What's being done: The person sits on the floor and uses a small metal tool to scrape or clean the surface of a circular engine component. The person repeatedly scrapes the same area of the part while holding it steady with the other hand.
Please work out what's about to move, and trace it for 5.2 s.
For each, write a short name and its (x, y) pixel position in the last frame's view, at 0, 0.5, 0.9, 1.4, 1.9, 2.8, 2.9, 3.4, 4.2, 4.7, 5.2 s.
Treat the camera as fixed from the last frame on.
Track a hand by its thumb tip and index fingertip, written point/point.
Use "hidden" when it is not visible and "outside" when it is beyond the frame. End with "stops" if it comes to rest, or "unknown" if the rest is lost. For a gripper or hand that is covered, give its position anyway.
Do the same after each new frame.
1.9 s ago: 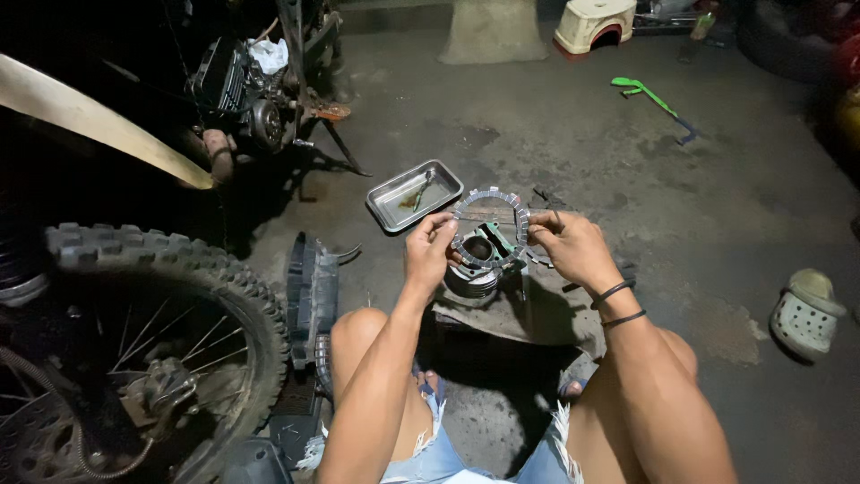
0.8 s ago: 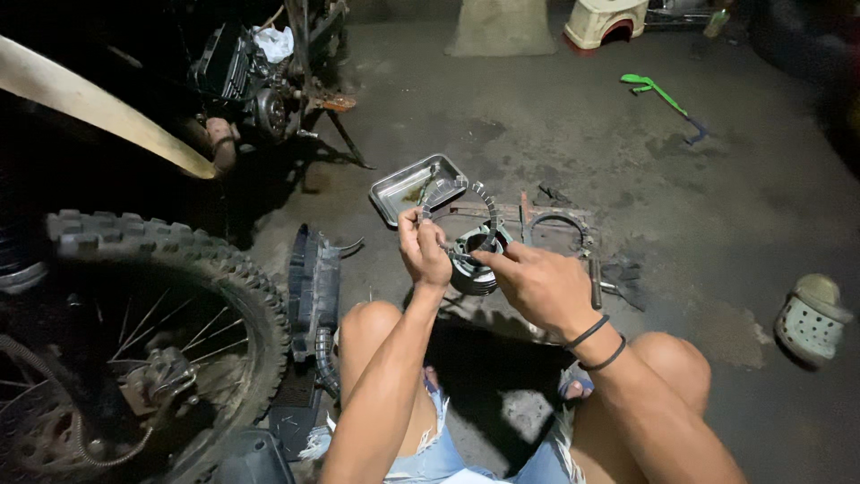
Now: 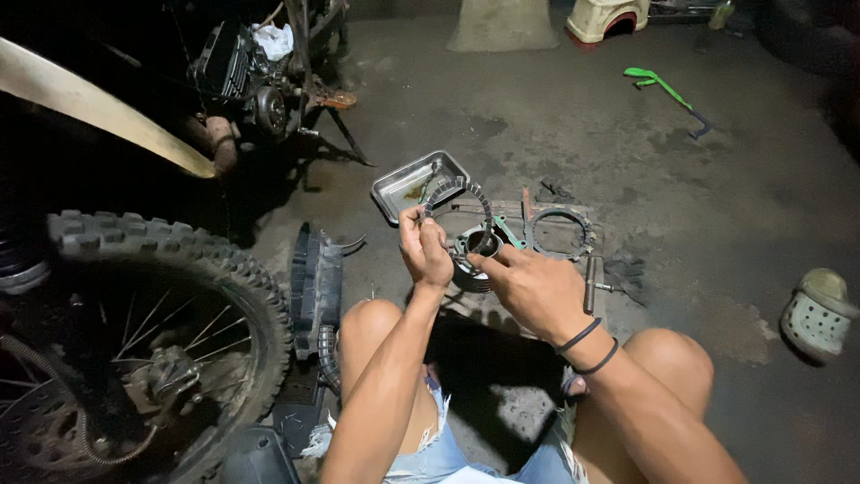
toothed clutch friction plate: (457, 219) (459, 219) (456, 218) (456, 218) (457, 215) (456, 214) (457, 214) (459, 216) (454, 214) (476, 228) (488, 226)
T-handle socket wrench: (589, 284) (586, 283) (593, 283) (593, 283) (598, 286) (606, 286) (604, 286) (602, 288) (514, 247) (554, 219) (566, 221)
left hand: (429, 221)/(431, 214) (428, 221)/(430, 216) (425, 220)/(428, 215) (427, 220)/(429, 215) (422, 219)/(425, 212) (421, 218)/(423, 212) (420, 218)/(424, 211) (425, 219)/(427, 213) (413, 214)/(413, 210) (439, 217)/(442, 210) (441, 214)/(448, 206)
right hand: (493, 272)/(478, 267) (491, 280)/(479, 274) (498, 271)/(484, 264) (497, 273)/(482, 267) (504, 268)/(489, 259) (509, 269)/(493, 257) (508, 267)/(492, 257) (508, 269)/(494, 260) (527, 250)/(521, 251) (536, 230)/(526, 224) (531, 238)/(527, 238)

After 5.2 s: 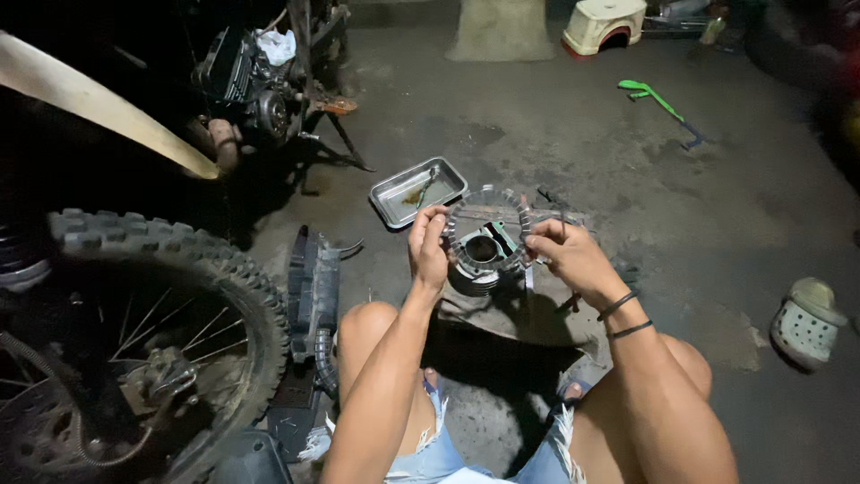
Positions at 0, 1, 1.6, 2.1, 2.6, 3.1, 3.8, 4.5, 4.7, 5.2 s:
toothed clutch friction plate: (486, 230) (504, 233) (489, 234) (489, 234) (490, 232) (480, 243) (485, 261) stops
T-handle socket wrench: hidden (563, 238) (575, 223) (545, 234) (556, 251) stops
orange hacksaw blade: (528, 273) (528, 273) (528, 273) (528, 273) (530, 269) (531, 244) (530, 233) (493, 257) stops
left hand: (440, 218)/(447, 211) (467, 231)/(468, 220) (458, 226)/(460, 216) (455, 225)/(458, 214) (453, 224)/(456, 217) (447, 220)/(453, 219) (462, 231)/(465, 237) (463, 238)/(462, 245) stops
right hand: (529, 242)/(525, 243) (543, 252)/(537, 249) (547, 219)/(551, 220) (540, 260)/(544, 253) (530, 273)/(540, 260) (556, 253)/(566, 239) (541, 272)/(536, 227) (510, 306)/(498, 265) stops

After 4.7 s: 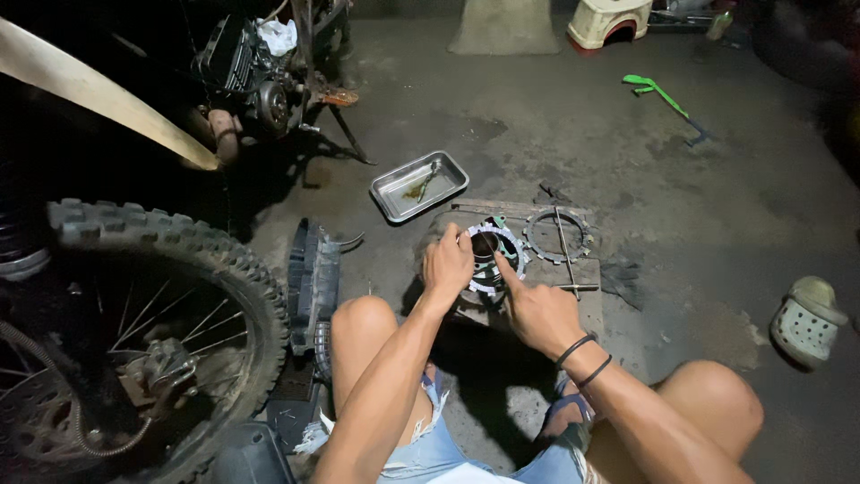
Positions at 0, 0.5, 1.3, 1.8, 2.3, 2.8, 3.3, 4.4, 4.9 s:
toothed clutch friction plate: (489, 259) (489, 260) (490, 259) (490, 259) (490, 259) (490, 260) (490, 260) (495, 280) (502, 283)
orange hacksaw blade: (494, 250) (492, 251) (491, 249) (488, 246) (490, 246) (493, 245) (488, 247) (519, 255) (515, 269)
left hand: (464, 235)/(462, 242) (465, 235)/(463, 242) (466, 235)/(466, 241) (467, 234)/(465, 241) (465, 236)/(465, 241) (466, 234)/(467, 239) (465, 234)/(465, 240) (482, 253)/(484, 255) (481, 250)/(484, 249)
right hand: (510, 303)/(499, 259) (511, 301)/(497, 261) (516, 298)/(497, 257) (514, 295)/(495, 253) (513, 295)/(496, 255) (522, 295)/(501, 256) (517, 291)/(495, 255) (537, 318)/(524, 270) (527, 326)/(518, 283)

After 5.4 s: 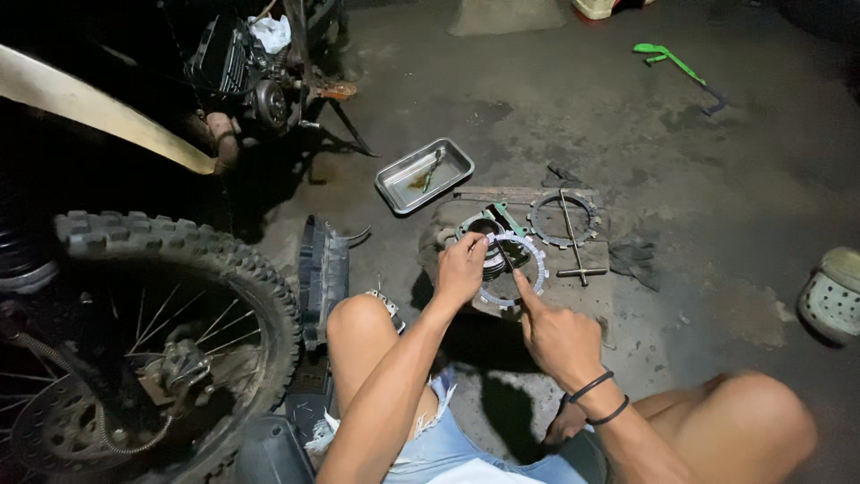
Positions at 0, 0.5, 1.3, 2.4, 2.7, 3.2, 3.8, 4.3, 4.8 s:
right hand: (528, 320)/(517, 278) (531, 321)/(518, 276) (526, 324)/(513, 277) (532, 311)/(515, 273) (533, 312)/(517, 274) (535, 314)/(517, 275) (528, 312)/(516, 280) (526, 305)/(515, 282) (524, 302)/(511, 277)

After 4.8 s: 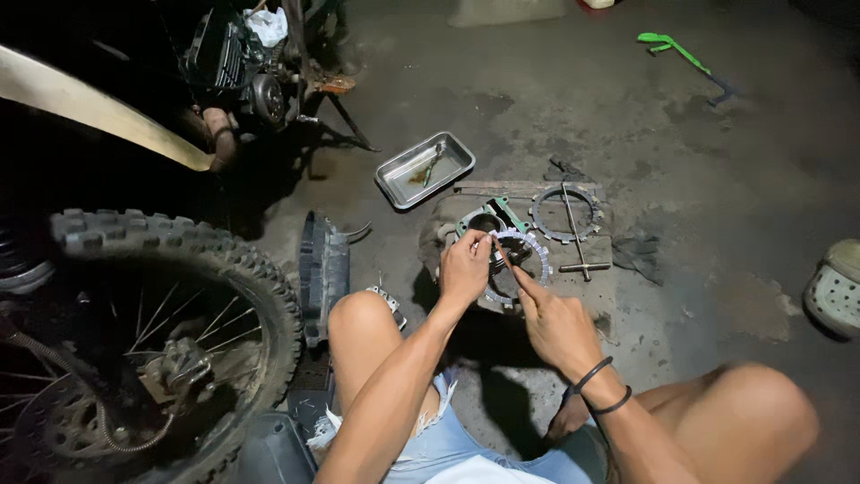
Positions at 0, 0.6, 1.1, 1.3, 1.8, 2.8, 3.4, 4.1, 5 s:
orange hacksaw blade: (507, 259) (508, 259) (508, 258) (508, 260) (506, 258) (543, 259) (546, 225) (514, 246) (506, 251)
left hand: (488, 238)/(492, 238) (488, 239)/(493, 240) (487, 236)/(491, 237) (487, 238)/(491, 238) (487, 238)/(493, 239) (486, 238)/(490, 239) (475, 246)/(477, 240) stops
right hand: (526, 298)/(513, 273) (528, 297)/(516, 274) (526, 297)/(514, 275) (528, 300)/(514, 274) (527, 297)/(514, 274) (552, 287)/(542, 261) (554, 255)/(552, 228) (533, 295)/(519, 257) (526, 299)/(513, 264)

